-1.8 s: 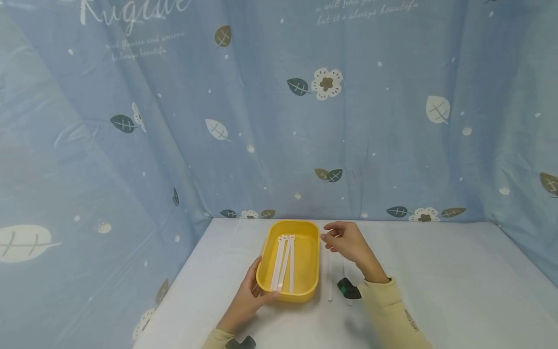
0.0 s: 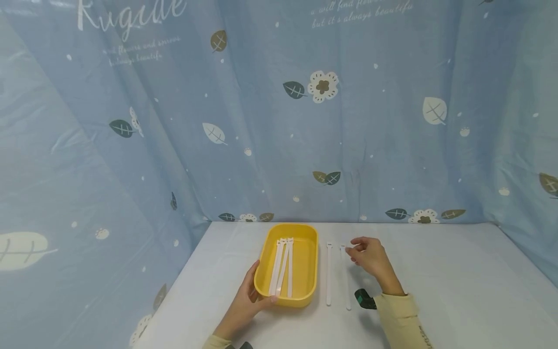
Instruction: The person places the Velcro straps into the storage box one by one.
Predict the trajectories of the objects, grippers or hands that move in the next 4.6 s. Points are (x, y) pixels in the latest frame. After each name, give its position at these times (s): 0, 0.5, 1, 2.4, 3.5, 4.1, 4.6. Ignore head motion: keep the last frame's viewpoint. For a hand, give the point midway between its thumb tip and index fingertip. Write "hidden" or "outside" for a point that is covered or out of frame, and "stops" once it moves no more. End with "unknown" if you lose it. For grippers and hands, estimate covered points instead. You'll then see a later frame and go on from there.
right hand: (349, 249) (349, 256) (346, 262) (347, 266) (347, 267) (344, 265) (341, 261)

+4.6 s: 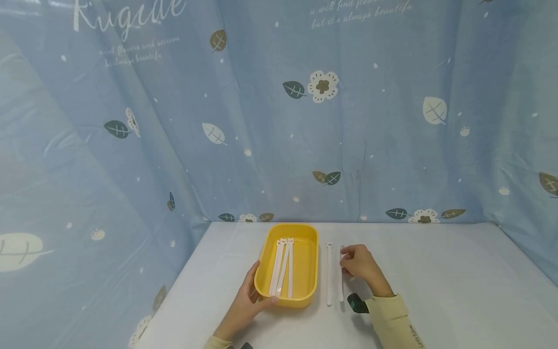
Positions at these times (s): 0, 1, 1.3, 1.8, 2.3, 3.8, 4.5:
white Velcro strap: (341, 272) (336, 261) (330, 256) (320, 248) (311, 246) (283, 253) (278, 257)
right hand: (341, 261) (337, 249) (332, 244) (322, 238) (313, 237) (285, 240) (280, 246)

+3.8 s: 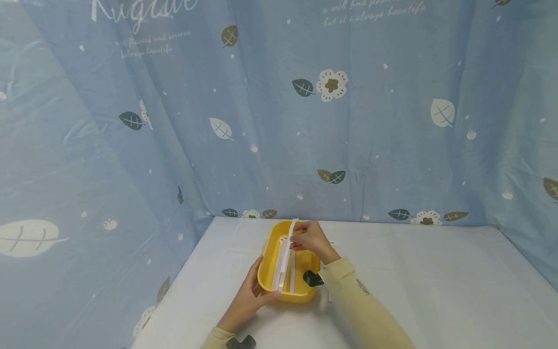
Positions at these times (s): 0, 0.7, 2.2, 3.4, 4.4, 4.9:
white Velcro strap: (288, 249) (282, 253) (277, 262) stops
right hand: (289, 237) (284, 242) (280, 252) (281, 244) (327, 234) (338, 248)

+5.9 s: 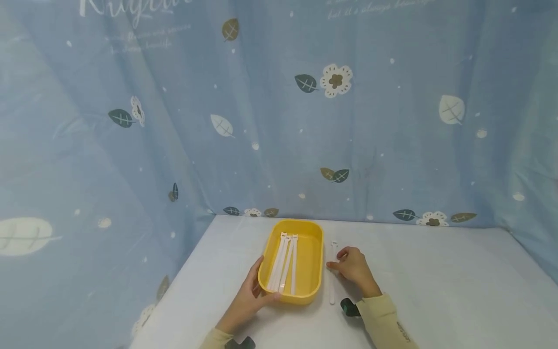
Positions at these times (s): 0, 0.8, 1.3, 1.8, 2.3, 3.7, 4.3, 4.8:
white Velcro strap: (332, 272) (336, 269) (337, 269) (338, 265) (337, 262) (336, 257) (341, 253) (336, 243)
right hand: (332, 265) (339, 267) (338, 266) (339, 266) (339, 266) (340, 265) (341, 253) (339, 244)

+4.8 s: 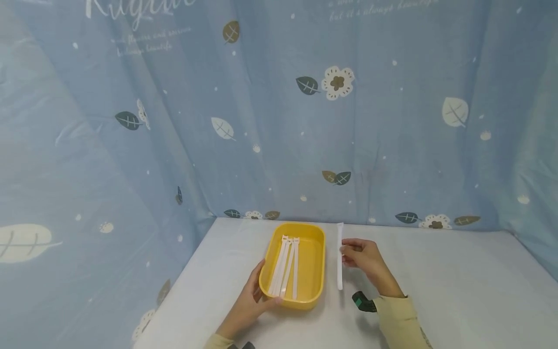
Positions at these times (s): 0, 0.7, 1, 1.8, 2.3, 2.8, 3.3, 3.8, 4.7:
white Velcro strap: (340, 257) (335, 255) (332, 255) (326, 256) (322, 257) (317, 253) (308, 252) (300, 255) (299, 261)
right hand: (341, 248) (336, 246) (334, 247) (329, 248) (325, 248) (318, 243) (310, 243) (302, 246) (301, 253)

